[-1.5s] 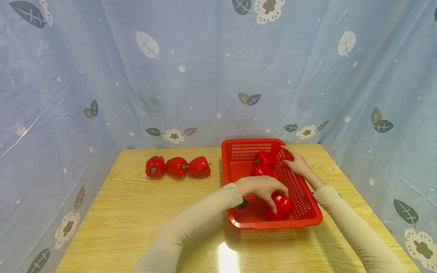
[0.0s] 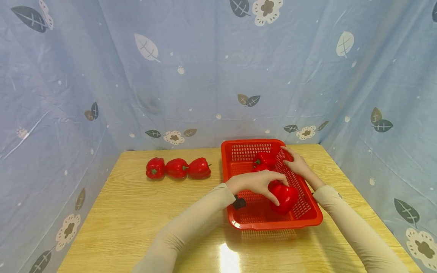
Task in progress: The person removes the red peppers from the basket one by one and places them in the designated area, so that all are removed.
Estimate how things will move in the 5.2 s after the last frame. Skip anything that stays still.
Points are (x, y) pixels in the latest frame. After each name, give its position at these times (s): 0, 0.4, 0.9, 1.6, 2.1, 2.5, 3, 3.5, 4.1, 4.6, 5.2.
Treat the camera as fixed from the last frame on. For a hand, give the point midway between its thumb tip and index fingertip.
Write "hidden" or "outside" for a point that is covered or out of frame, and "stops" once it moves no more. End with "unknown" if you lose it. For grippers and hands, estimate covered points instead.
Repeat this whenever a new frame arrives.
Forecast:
red bell pepper: (283, 198) (283, 196) (280, 192) (274, 187) (268, 183) (264, 180) (259, 178) (251, 176) (243, 175) (234, 175) (223, 173)
left hand: (285, 198) (285, 195) (281, 190) (275, 184) (269, 182) (264, 179) (258, 176) (250, 175) (242, 174) (232, 173) (221, 172)

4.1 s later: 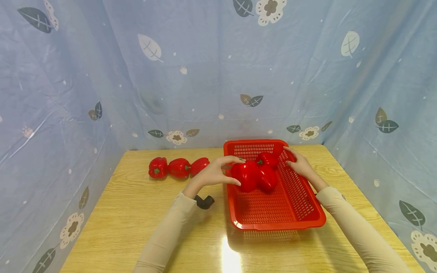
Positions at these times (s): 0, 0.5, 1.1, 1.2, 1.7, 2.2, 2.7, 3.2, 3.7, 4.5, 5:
red bell pepper: (245, 176) (237, 175) (225, 173) (224, 173) (218, 174) (211, 177) (201, 180) (191, 185) (178, 187) stops
left hand: (244, 175) (235, 174) (223, 172) (221, 172) (214, 174) (208, 177) (198, 180) (187, 185) (174, 189) (167, 188) (172, 190)

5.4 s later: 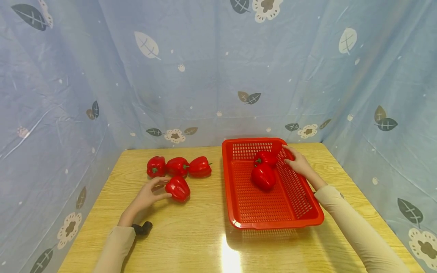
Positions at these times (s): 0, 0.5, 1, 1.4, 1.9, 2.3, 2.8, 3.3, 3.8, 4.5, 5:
left hand: (170, 189) (168, 187) (165, 184) (165, 177) (174, 168) (188, 165) (199, 164) (210, 160) (223, 158) (240, 161) (251, 162)

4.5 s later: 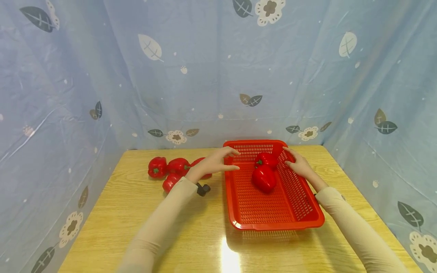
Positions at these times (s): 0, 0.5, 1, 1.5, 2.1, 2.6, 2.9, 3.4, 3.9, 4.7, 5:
left hand: (241, 163) (252, 163) (259, 164) (262, 163) (269, 163) (271, 169) (270, 173) (269, 176) (268, 176) (270, 178) (272, 176)

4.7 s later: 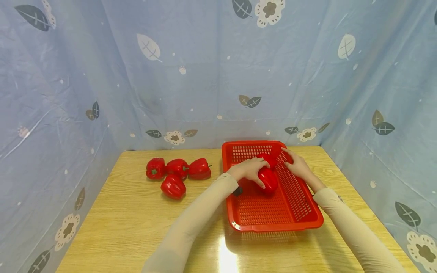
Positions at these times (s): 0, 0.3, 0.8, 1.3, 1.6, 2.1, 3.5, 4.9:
red bell pepper: (266, 179) (268, 178) (268, 174) (266, 167) (262, 165) (257, 163) (239, 163) (204, 164)
left hand: (269, 179) (271, 177) (272, 173) (269, 165) (264, 163) (258, 161) (239, 161) (205, 163)

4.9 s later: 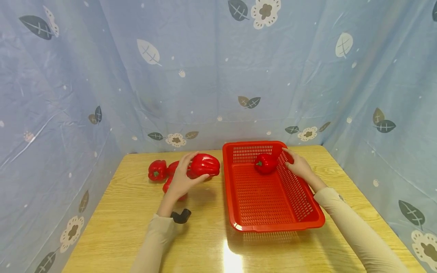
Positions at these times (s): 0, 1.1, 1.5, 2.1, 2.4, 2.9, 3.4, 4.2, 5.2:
red bell pepper: (203, 165) (164, 167) (151, 170) (143, 179) (145, 182) (146, 187) (148, 189) stops
left hand: (204, 164) (162, 165) (148, 169) (140, 178) (140, 181) (143, 185) (145, 187) (145, 187) (147, 179)

